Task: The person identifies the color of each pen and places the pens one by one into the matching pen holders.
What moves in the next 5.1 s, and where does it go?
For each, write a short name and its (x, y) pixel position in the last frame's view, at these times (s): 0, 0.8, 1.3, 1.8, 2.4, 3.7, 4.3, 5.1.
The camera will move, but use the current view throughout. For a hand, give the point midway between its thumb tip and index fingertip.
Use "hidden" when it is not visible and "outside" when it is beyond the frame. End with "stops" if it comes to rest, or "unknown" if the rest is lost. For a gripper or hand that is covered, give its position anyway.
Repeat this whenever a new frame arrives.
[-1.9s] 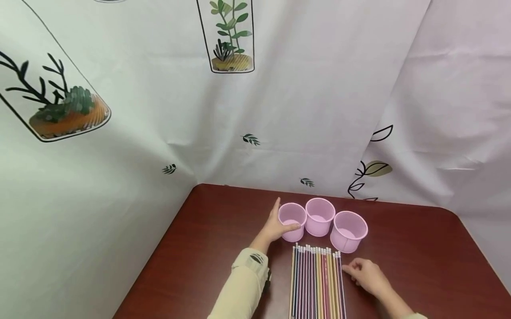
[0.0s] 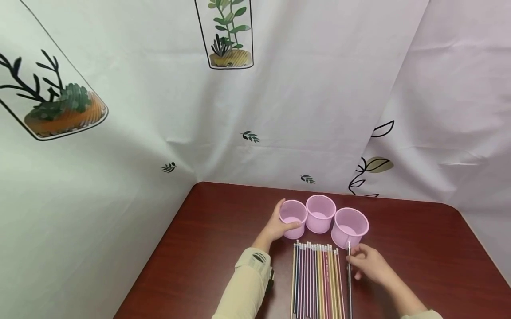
dark blue pencil: (350, 280) (359, 257) (359, 238) (365, 208) (369, 202) (361, 214) stops
right hand: (348, 261) (356, 227) (361, 211) (375, 189) (383, 184) (373, 203) (372, 206) (379, 205)

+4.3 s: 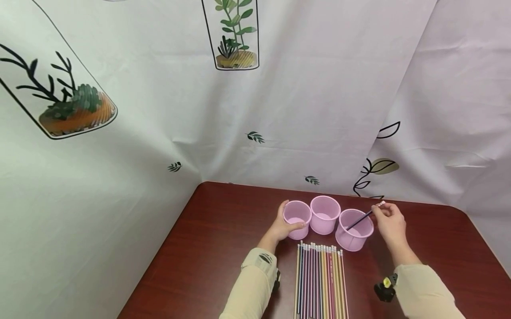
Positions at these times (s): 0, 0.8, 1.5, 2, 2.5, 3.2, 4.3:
dark blue pencil: (319, 282) (319, 282) (319, 282) (319, 282) (319, 282) (321, 282) (330, 259)
right hand: (377, 208) (384, 207) (337, 228) (320, 267) (320, 269) (320, 266) (325, 244)

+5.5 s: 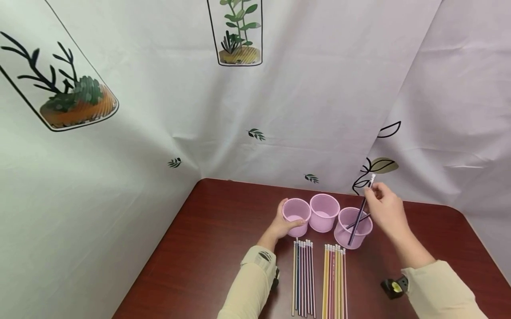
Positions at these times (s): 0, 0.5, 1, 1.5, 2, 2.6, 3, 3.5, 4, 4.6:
dark blue pencil: (362, 210) (376, 204) (376, 208) (372, 217) (369, 218) stops
right hand: (368, 190) (389, 187) (393, 195) (391, 207) (384, 211) (386, 206) (327, 229) (309, 263) stops

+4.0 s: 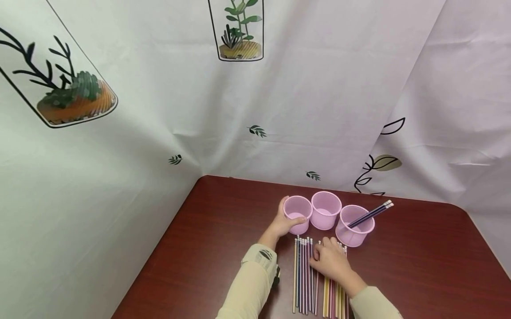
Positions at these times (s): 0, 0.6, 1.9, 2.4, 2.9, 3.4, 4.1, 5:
dark blue pencil: (311, 276) (314, 274) (323, 249) (328, 237) (341, 225) (359, 210) (381, 206) (376, 219)
right hand: (313, 264) (312, 260) (320, 238) (332, 222) (350, 207) (372, 198) (397, 197) (392, 212)

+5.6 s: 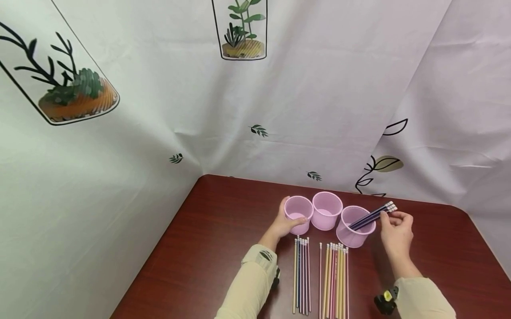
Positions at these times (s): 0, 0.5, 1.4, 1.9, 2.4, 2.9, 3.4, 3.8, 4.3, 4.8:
dark blue pencil: (306, 276) (306, 276) (306, 276) (307, 277) (309, 272) (314, 260) (324, 246) (329, 238) (338, 231) (342, 226)
right hand: (391, 214) (335, 234) (308, 265) (307, 265) (308, 261) (314, 247) (322, 235) (328, 225) (339, 217) (344, 210)

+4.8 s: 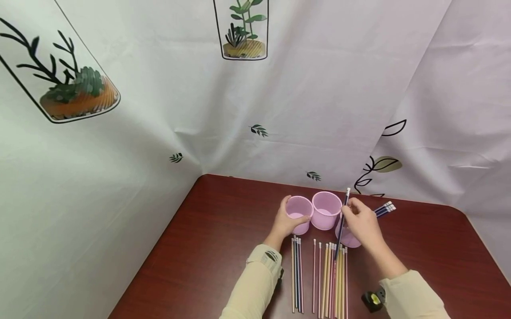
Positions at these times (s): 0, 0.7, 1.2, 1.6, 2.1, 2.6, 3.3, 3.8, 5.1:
dark blue pencil: (342, 226) (349, 214) (361, 205) (377, 197) (384, 209) (381, 219) (375, 220) stops
right hand: (344, 210) (353, 199) (371, 191) (389, 184) (399, 199) (396, 212) (388, 217) (392, 212) (299, 268)

